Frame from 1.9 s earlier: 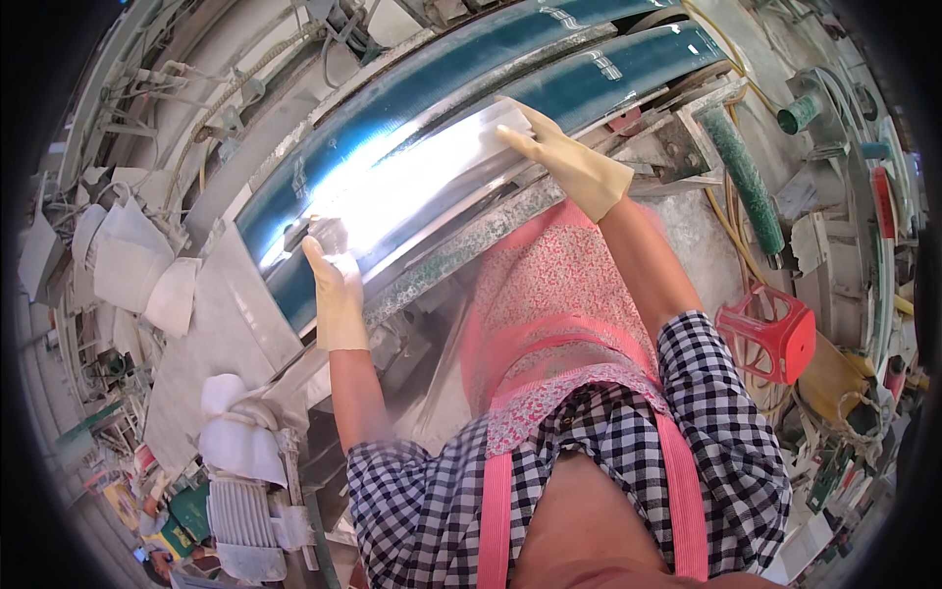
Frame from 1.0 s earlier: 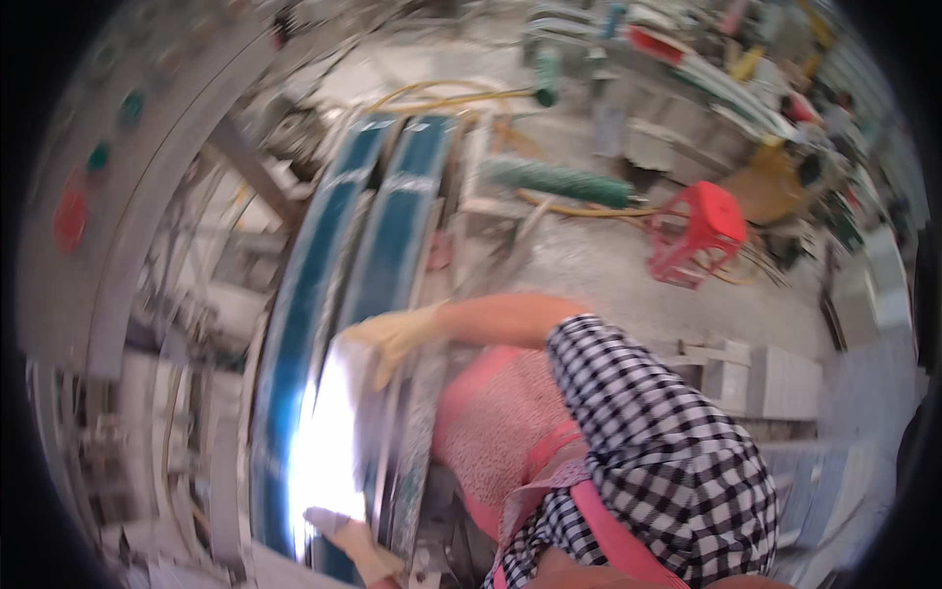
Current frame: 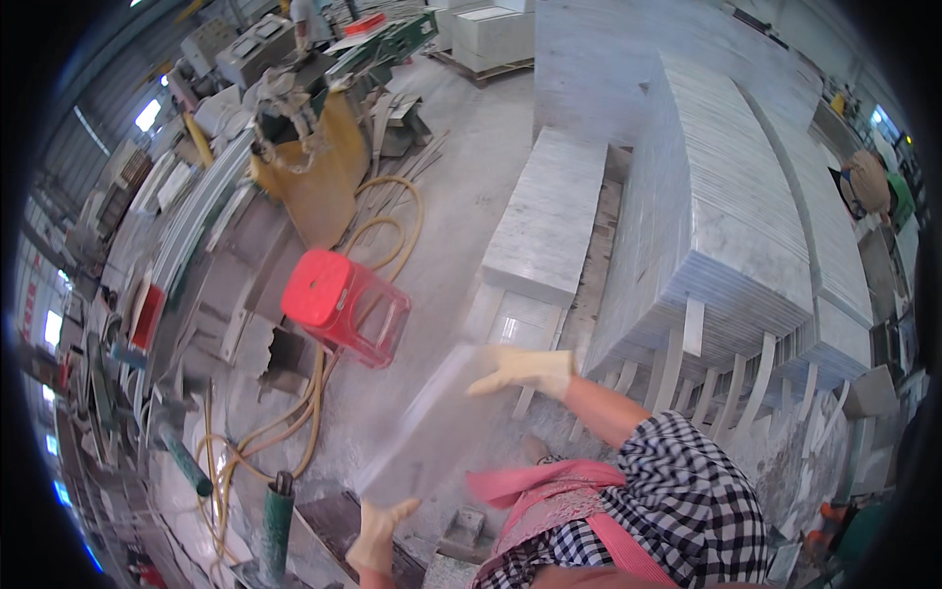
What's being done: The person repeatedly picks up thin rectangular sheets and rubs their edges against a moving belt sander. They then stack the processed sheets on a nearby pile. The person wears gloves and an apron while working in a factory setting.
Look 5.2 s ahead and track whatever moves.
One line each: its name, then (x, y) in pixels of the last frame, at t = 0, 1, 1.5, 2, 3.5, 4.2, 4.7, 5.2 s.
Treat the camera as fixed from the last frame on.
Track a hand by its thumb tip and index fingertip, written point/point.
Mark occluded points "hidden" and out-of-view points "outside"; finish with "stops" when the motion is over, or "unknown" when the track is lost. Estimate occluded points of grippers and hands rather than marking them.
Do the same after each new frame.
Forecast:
bundle of white marble tiles: (434, 427) (518, 307) (530, 298) (541, 289) (550, 248) stops
left hand: (421, 505)/(401, 476) (460, 324)/(466, 303) (492, 287)/(491, 280) (496, 284)/(497, 284) (444, 320)/(442, 322) (518, 296)/(512, 300) (686, 290)/(702, 287) (731, 277)/(753, 294)
right hand: (472, 397)/(469, 361) (554, 340)/(568, 325) (585, 311)/(584, 311) (585, 315)/(596, 312) (593, 397)/(597, 400) (615, 428)/(613, 434) (638, 439)/(637, 442) (640, 436)/(631, 438)

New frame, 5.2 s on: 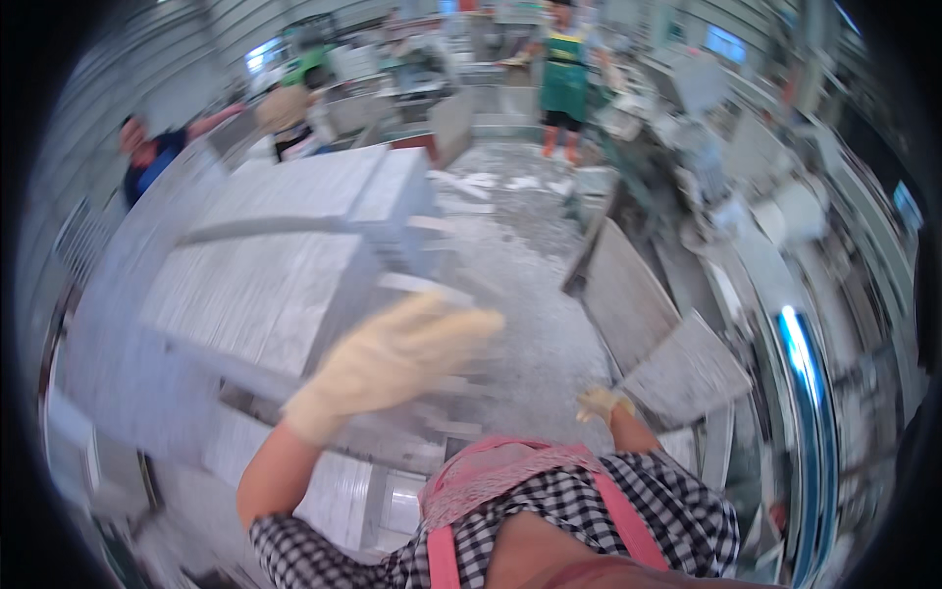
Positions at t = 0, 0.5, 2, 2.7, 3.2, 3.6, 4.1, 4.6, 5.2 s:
left hand: (438, 349)/(469, 320) (190, 239)/(220, 213) (240, 338)/(250, 310) (338, 342)/(366, 325) (163, 371)/(175, 342) unknown
right hand: (576, 399)/(577, 407) (445, 181)/(427, 147) (370, 203)/(352, 209) (504, 278)/(477, 295) (462, 282)/(438, 285) (441, 260)/(417, 275) (461, 263)/(438, 272) (463, 269)/(457, 303) (525, 389)/(515, 392)

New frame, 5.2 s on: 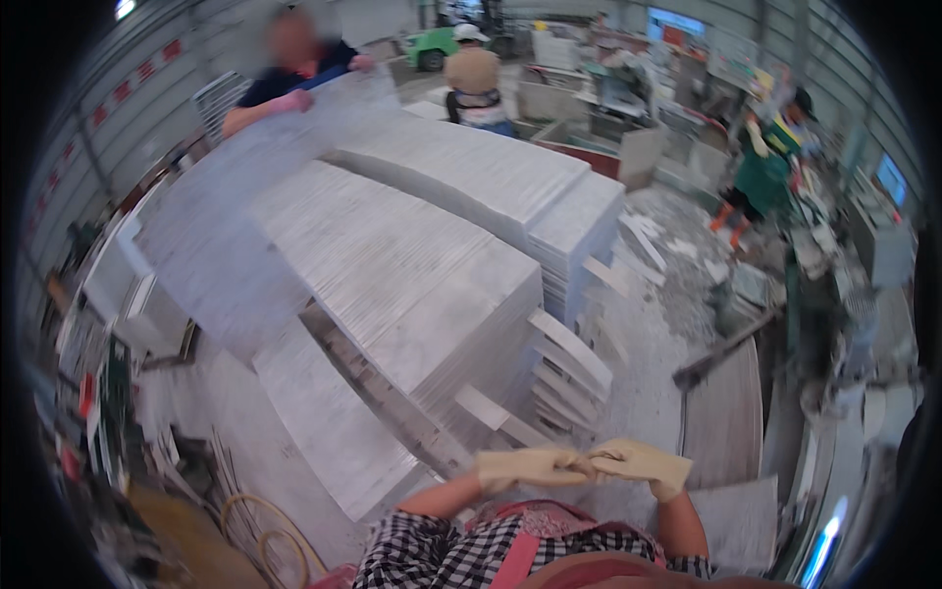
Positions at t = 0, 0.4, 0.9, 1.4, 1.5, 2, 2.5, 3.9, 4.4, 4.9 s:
left hand: (585, 465)/(592, 459) (372, 162)/(338, 117) (671, 374)/(677, 350) (703, 355)/(705, 339) (709, 358)/(707, 346) (519, 169)/(533, 141) (632, 274)/(644, 272) (716, 361)/(723, 385) (750, 430)/(747, 445) (766, 474)/(767, 480)
right hand: (597, 464)/(586, 458) (671, 375)/(655, 375) (660, 393)/(648, 387) (681, 378)/(667, 374) (686, 385)/(671, 382) (806, 254)/(778, 225) (737, 288)/(724, 290) (720, 367)/(708, 376) (752, 510)/(749, 498) (773, 550)/(762, 545)

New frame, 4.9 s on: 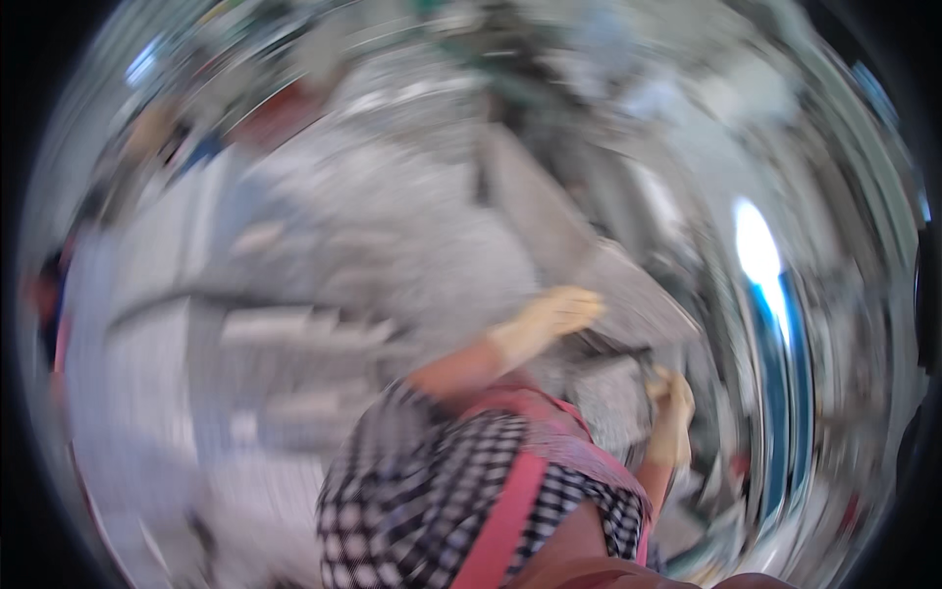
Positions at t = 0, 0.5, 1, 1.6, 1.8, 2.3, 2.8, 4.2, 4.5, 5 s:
thin white marble tiles: hidden hidden (723, 278) (737, 300) (731, 299) (762, 272) (762, 297) (749, 282) (752, 286) (761, 290)
left hand: (577, 302)/(592, 300) (568, 231)/(588, 241) (526, 213)/(530, 228) (567, 222)/(575, 233) (551, 216)/(559, 227) (600, 198)/(609, 213) (729, 263)/(731, 252) (761, 243)/(757, 259) (707, 243)/(708, 257) (675, 218)/(680, 228)
right hand: (680, 368)/(662, 364) (706, 285)/(700, 275) (746, 295)/(755, 300) (749, 306)/(756, 314) (754, 295)/(761, 305) (750, 268)/(749, 269) (764, 302)/(766, 302) (744, 299)/(763, 294) (748, 297)/(765, 291) (760, 289)/(768, 291)

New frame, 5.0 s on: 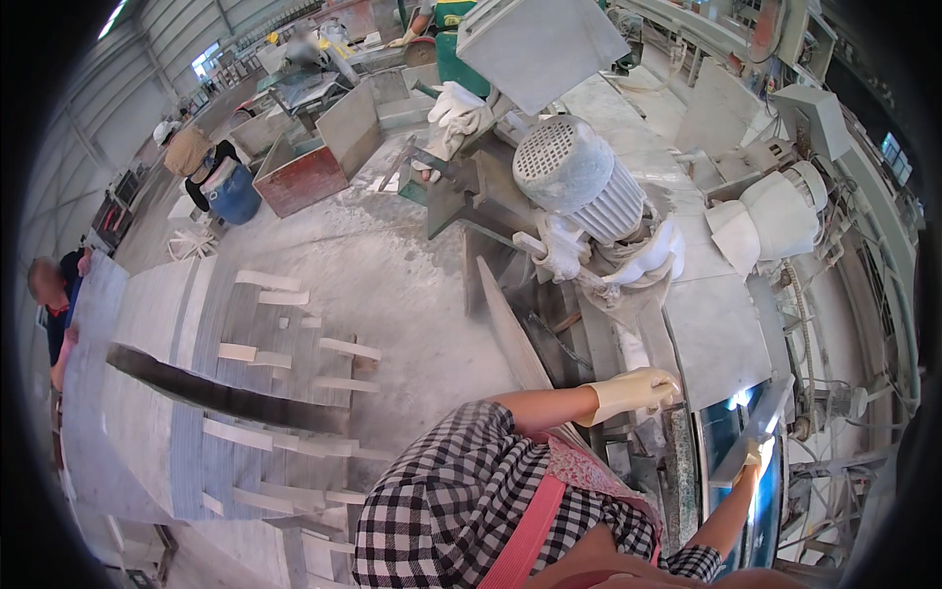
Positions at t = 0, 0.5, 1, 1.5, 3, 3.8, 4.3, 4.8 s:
thin white marble tiles: (754, 431) (756, 434) (753, 440) (751, 446) (741, 461) (744, 413) (739, 421) (744, 432)
left hand: (671, 389)/(675, 395) (663, 391)/(665, 400) (618, 364)/(621, 373) (639, 393)/(639, 407) (728, 419)/(758, 375) (764, 399)/(750, 405) (711, 387)/(730, 344) (767, 376)/(775, 382)
right hand: (751, 432)/(760, 432) (754, 431)/(761, 431) (736, 387)/(746, 384) (750, 441)/(758, 438) (738, 467)/(746, 468) (744, 415)/(753, 417) (739, 424)/(758, 424) (754, 428)/(769, 424)

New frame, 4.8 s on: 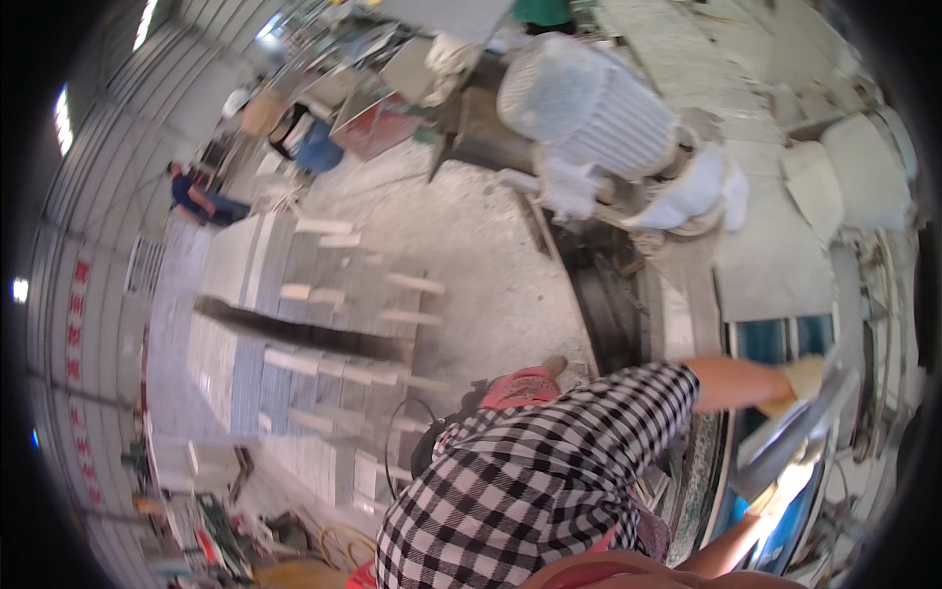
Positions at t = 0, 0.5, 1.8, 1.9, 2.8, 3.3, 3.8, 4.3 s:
thin white marble tiles: (795, 437) (796, 431) (801, 402) (800, 403) (807, 393) hidden hidden hidden
left hand: (832, 377)/(839, 389) (785, 388)/(778, 389) (751, 339)/(754, 343) (774, 336)/(778, 330) (727, 413)/(732, 407) (451, 228)/(465, 211) (201, 391)/(203, 387) (627, 330)/(634, 333)
right hand: (807, 435)/(825, 435) (811, 422)/(832, 421) (805, 407)/(829, 403) (805, 405)/(830, 402) (810, 397)/(827, 402) (811, 395)/(837, 386) (817, 399)/(842, 392) (811, 402)/(831, 400)

